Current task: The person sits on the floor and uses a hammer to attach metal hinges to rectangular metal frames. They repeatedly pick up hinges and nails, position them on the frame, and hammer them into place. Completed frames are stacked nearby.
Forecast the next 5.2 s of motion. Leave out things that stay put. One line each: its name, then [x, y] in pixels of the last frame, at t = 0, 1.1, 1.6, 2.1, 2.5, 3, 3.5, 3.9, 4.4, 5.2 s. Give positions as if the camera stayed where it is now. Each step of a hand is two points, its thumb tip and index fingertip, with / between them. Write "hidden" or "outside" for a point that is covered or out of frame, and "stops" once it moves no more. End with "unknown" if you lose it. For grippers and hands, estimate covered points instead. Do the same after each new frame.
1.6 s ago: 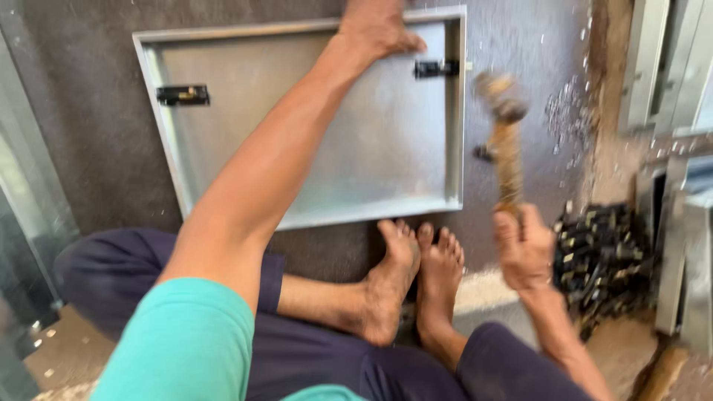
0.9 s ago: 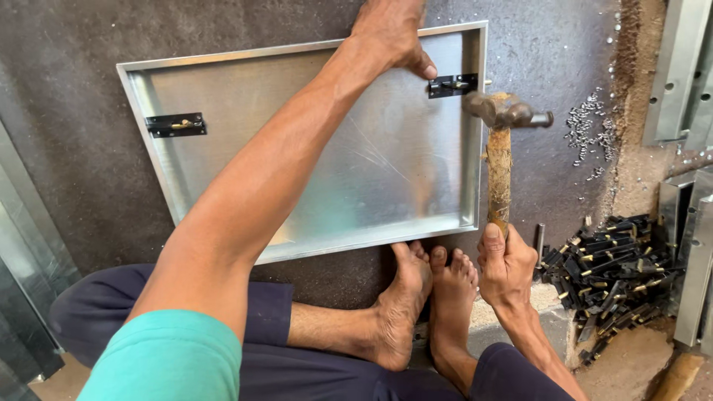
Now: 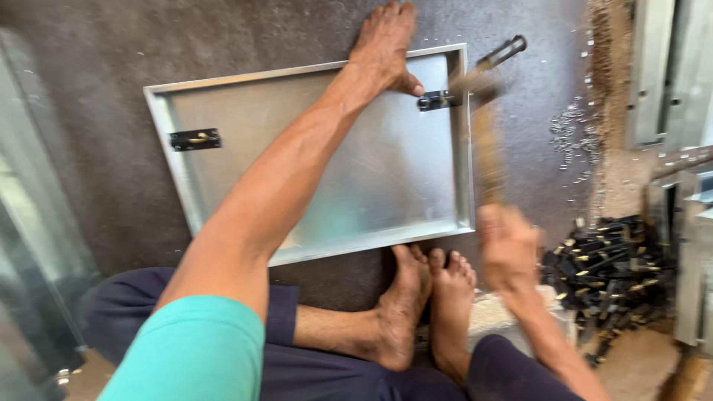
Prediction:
wooden-handled ball-peen hammer: [488, 156] [510, 220] [487, 205] stops
rectangular metal tray frame: [321, 158] [301, 168] [307, 150] outside outside outside outside hidden hidden hidden
rectangular metal tray frame: hidden [703, 11] [703, 11] [703, 11] [703, 11] outside [303, 120] [273, 132] [271, 162] [271, 162]
black latch hinge with brass pin: hidden hidden hidden hidden hidden hidden hidden hidden [548, 299] [351, 174]
left hand: [419, 96]/[410, 7] [415, 90]/[387, 55] [188, 181]/[156, 187] outside outside [514, 62]/[516, 46] [180, 196]/[170, 133] [362, 218]/[352, 185] [474, 252]/[451, 221] [341, 181]/[347, 158]
right hand: [487, 216]/[488, 232] [511, 253]/[519, 256] [417, 235]/[405, 216] outside outside [651, 42]/[668, 11] [418, 219]/[414, 203] [598, 229]/[630, 210] [547, 287]/[552, 281] [544, 168]/[546, 164]

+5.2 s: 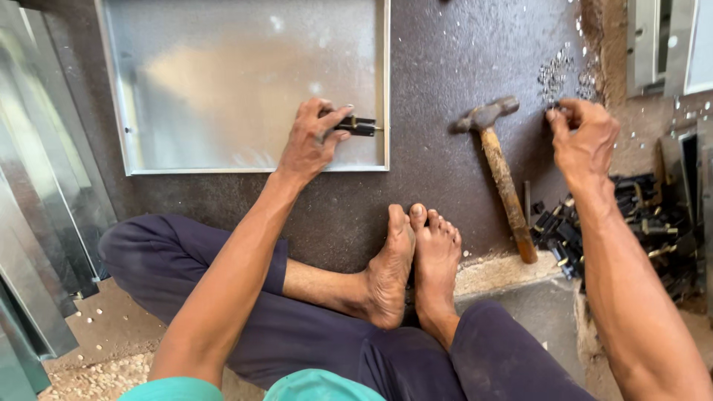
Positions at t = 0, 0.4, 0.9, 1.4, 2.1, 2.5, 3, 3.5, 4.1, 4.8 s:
wooden-handled ball-peen hammer: [504, 182] [504, 182] [504, 182] [504, 182] [505, 159] [525, 168] [462, 142] [510, 187] [617, 263] [684, 153]
black latch hinge with brass pin: [356, 126] [371, 124] [380, 118] [381, 111] [407, 107] [405, 108] [413, 106] [403, 114] [416, 113] [416, 113]
thin silver metal punch: [527, 203] [527, 203] [527, 203] [527, 203] [527, 203] [527, 203] [527, 203] [527, 203] [486, 165] [412, 96]
left hand: [348, 134]/[352, 110] [367, 123]/[366, 118] [374, 122]/[380, 114] [378, 123]/[377, 107] [399, 119]/[397, 103] [399, 117]/[397, 106] [400, 111]/[396, 110] [398, 93]/[406, 65] [533, 157]/[552, 154] [411, 102]/[416, 93]
right hand: [555, 116]/[557, 112] [543, 101]/[547, 109] [407, 152]/[410, 143] [416, 102]/[421, 103] [448, 137]/[459, 126] [516, 208]/[529, 211] [454, 176]/[464, 200] [500, 220]/[493, 236] [592, 299]/[571, 312] [583, 225]/[554, 219]

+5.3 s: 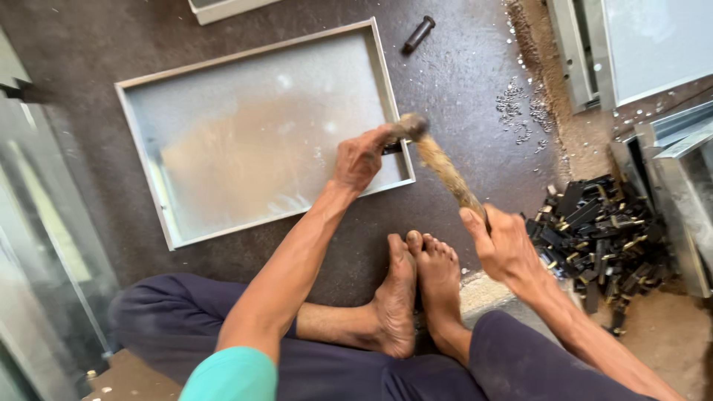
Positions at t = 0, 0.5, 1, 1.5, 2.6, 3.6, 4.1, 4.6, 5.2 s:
wooden-handled ball-peen hammer: [448, 176] [503, 210] [473, 209] [635, 212] [524, 241] [509, 229] [507, 184] [451, 177] [449, 179]
rectangular metal tray frame: [270, 134] [270, 134] [270, 134] [270, 134] [270, 134] [296, 146] [292, 146] [285, 144] [286, 143]
black latch hinge with brass pin: [389, 148] [389, 148] [389, 148] [389, 148] [394, 143] [399, 124] stops
thick dark metal punch: [418, 35] [438, 17] [392, 125] [402, 132] [542, 154] stops
thin silver metal punch: [396, 134] [538, 121] stops
left hand: [383, 139]/[393, 129] [456, 34]/[439, 7] [388, 133]/[395, 114] [390, 137]/[406, 124] [395, 148]/[388, 138] [372, 189]/[361, 183] [373, 189]/[363, 186] [374, 189]/[365, 185] [379, 196]/[365, 188]
right hand: [467, 212]/[480, 223] [510, 240]/[516, 263] [485, 243]/[492, 258] [599, 229]/[570, 223] [540, 167]/[547, 162] [504, 225]/[514, 215] [516, 242]/[521, 223] [463, 220]/[468, 244] [462, 219]/[467, 244]

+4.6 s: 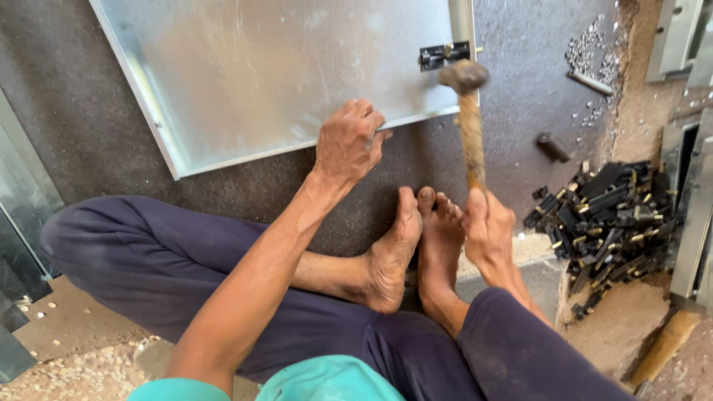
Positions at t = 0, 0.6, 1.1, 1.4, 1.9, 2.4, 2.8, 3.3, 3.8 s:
wooden-handled ball-peen hammer: [472, 139] [469, 142] [497, 132] [462, 135] [464, 163] [506, 183] [500, 182] stops
rectangular metal tray frame: [292, 56] [294, 53] [296, 31] [294, 39] [295, 44] [292, 38] [400, 22] [306, 111] [346, 93]
black latch hinge with brass pin: [443, 56] [443, 56] [443, 56] [443, 56] [443, 56] [443, 56] [346, 59] [145, 65] outside
left hand: [389, 135]/[380, 128] [393, 145]/[380, 132] [423, 48]/[407, 34] [410, 50]/[405, 39] [412, 46]/[407, 32] [418, 91]/[396, 54] outside [252, 171]/[249, 161] [367, 178]/[345, 166]
right hand: [480, 191]/[474, 215] [480, 189]/[475, 215] [496, 190]/[483, 205] [522, 204]/[505, 200] [472, 211]/[467, 211] [518, 226]/[536, 215] [438, 160]/[454, 130] [397, 186]/[404, 168] [602, 192]/[625, 182]

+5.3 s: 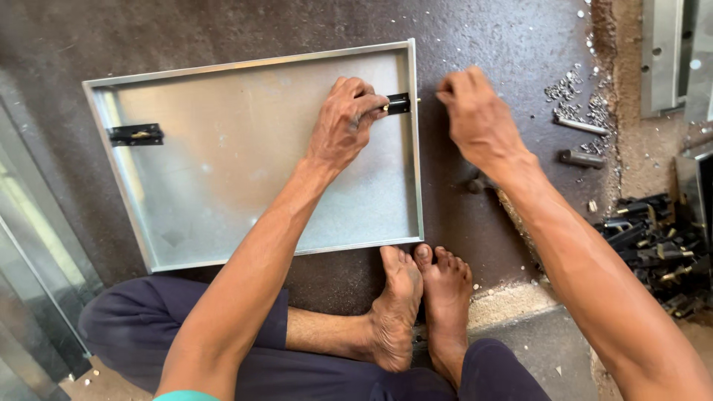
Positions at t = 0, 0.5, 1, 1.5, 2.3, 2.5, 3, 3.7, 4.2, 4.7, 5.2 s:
wooden-handled ball-peen hammer: [513, 217] [513, 217] [514, 213] [508, 179] [505, 145] [524, 222] [513, 249] [503, 215] [487, 136] [546, 181] [599, 261]
black latch hinge with brass pin: [390, 105] [393, 103] [409, 98] [406, 104] [405, 105] [417, 108] stops
thick dark metal punch: [580, 159] [580, 159] [580, 159] [580, 159] [580, 159] [580, 159] [580, 159] [580, 159] [580, 159] [580, 159] [570, 147]
thin silver metal punch: [582, 126] [582, 126] [582, 126] [582, 126] [582, 126] [582, 126] [573, 160] [429, 66] [433, 71] [427, 59] [519, 280]
left hand: [382, 112]/[387, 101] [382, 112]/[380, 98] [399, 107]/[397, 95] [398, 110]/[396, 100] [397, 106]/[396, 97] [456, 111]/[469, 93] [580, 131]/[579, 128] [433, 71]/[445, 59] [420, 82]/[440, 60] [419, 68]/[423, 47] [567, 159]/[577, 151]
right hand: [446, 96]/[451, 90] [406, 116]/[421, 123] [467, 176]/[487, 161] [501, 232]/[507, 216] [501, 203]/[498, 226] [529, 270]/[522, 292] [515, 289]/[505, 310] [509, 260]/[502, 287] [518, 193]/[526, 204] [551, 232]/[541, 250] [579, 296]/[559, 311]

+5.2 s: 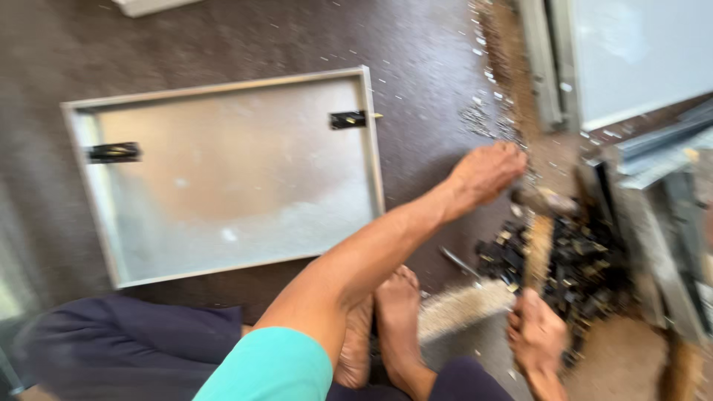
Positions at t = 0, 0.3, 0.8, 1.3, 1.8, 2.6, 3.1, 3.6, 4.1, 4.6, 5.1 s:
wooden-handled ball-peen hammer: [538, 251] [514, 241] [497, 245] [448, 202] [537, 192] [491, 219] [514, 252] stops
rectangular metal tray frame: [232, 180] [232, 180] [232, 180] [232, 180] [232, 180] [232, 180] [232, 180] [270, 181] [256, 184] [243, 181] [230, 194]
black latch hinge with brass pin: [114, 153] [114, 153] [114, 153] [114, 153] [114, 153] [114, 153] [114, 153] [114, 153] [114, 153] [114, 153] [89, 169]
black latch hinge with brass pin: [348, 119] [348, 119] [348, 119] [348, 119] [348, 119] [348, 119] [348, 119] [348, 119] [363, 117] [352, 119] [363, 126]
thick dark metal punch: [501, 155] [499, 151] [472, 115] [366, 101] [376, 97] [402, 132] [478, 243] stops
left hand: [501, 165]/[508, 157] [491, 150]/[495, 141] [489, 123]/[482, 116] [369, 107]/[371, 84] [364, 105]/[373, 89] [388, 133]/[386, 101] [344, 147]/[340, 125] [319, 261]/[301, 263] [357, 128]/[347, 113] [333, 146]/[331, 122] [286, 235]/[263, 238]
right hand: [525, 284]/[511, 301] [514, 283]/[500, 303] [494, 285]/[481, 303] [460, 239]/[450, 244] [501, 202]/[478, 194] [499, 247]/[514, 252] [473, 123]/[478, 117] [448, 177]/[452, 177] [407, 207]/[408, 201] [414, 213]/[416, 207] [388, 186]/[378, 173]

